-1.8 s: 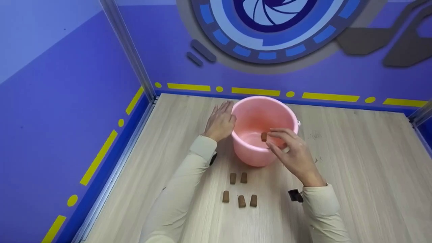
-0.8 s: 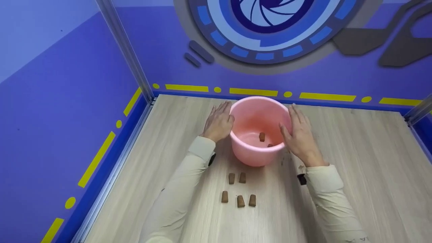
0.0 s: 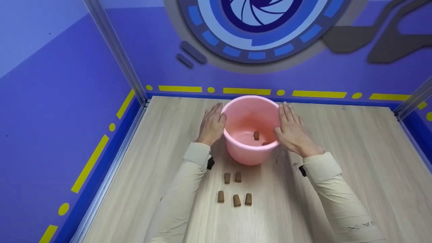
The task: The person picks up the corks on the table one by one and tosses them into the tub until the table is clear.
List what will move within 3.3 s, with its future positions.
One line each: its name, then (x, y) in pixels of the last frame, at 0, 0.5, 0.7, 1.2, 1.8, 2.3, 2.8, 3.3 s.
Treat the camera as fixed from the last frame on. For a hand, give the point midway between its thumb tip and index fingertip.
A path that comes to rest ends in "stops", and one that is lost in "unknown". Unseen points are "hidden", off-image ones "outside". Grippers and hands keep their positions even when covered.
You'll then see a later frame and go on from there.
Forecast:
left hand: (225, 110) (223, 110) (219, 115) (214, 139) (218, 161) (223, 174) (231, 178) (231, 183)

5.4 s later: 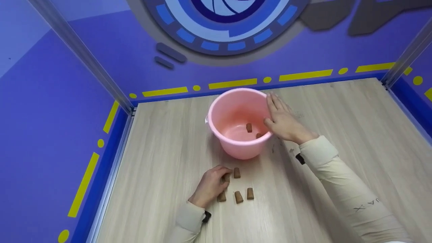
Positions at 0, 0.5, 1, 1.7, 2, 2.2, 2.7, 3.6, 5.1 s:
brown cork: (227, 177) (227, 175) (229, 169) (231, 155) (228, 148) (228, 142) (233, 131) (234, 118) (235, 139)
left hand: (232, 178) (232, 177) (234, 170) (236, 156) (233, 150) (233, 143) (238, 132) (238, 119) (224, 138)

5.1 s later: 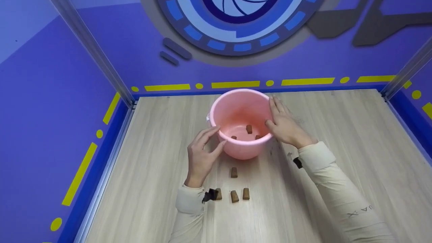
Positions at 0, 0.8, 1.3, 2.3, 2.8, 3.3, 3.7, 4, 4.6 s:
left hand: (225, 137) (228, 153) (237, 164) (244, 177) (243, 178) (245, 181) (242, 177) stops

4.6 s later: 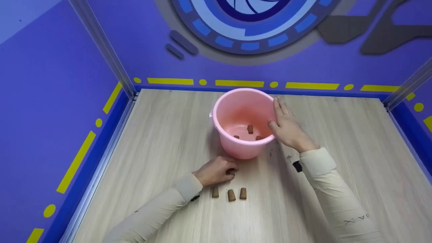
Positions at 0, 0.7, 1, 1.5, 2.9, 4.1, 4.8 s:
brown cork: (231, 171) (234, 162) (236, 160) (236, 153) (234, 125) hidden (249, 139)
left hand: (237, 176) (241, 165) (243, 162) (243, 155) (241, 126) (242, 123) (238, 127)

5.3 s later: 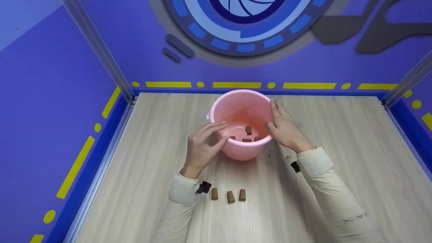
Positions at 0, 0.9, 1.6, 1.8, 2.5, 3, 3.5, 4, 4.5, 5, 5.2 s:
brown cork: (215, 194) (215, 194) (215, 194) (215, 194) (215, 194) (215, 194) (214, 192) (214, 190) (215, 187) (216, 179) (216, 174)
left hand: (230, 134) (220, 162) (224, 181) (226, 185) (225, 190) (224, 193) (223, 194) (221, 191) (222, 189) (221, 180) (222, 176)

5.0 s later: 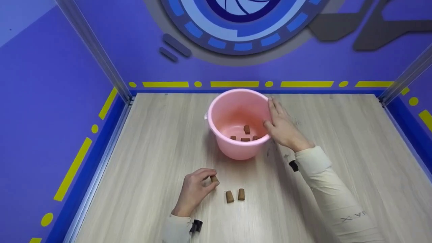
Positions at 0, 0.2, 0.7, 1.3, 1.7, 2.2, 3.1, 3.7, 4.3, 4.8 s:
brown cork: (214, 179) (214, 174) (215, 162) (217, 148) (217, 140) (220, 130) (226, 117) (228, 113) (229, 112) (224, 134)
left hand: (220, 180) (220, 176) (221, 164) (222, 149) (222, 141) (226, 130) (231, 117) (235, 113) stops

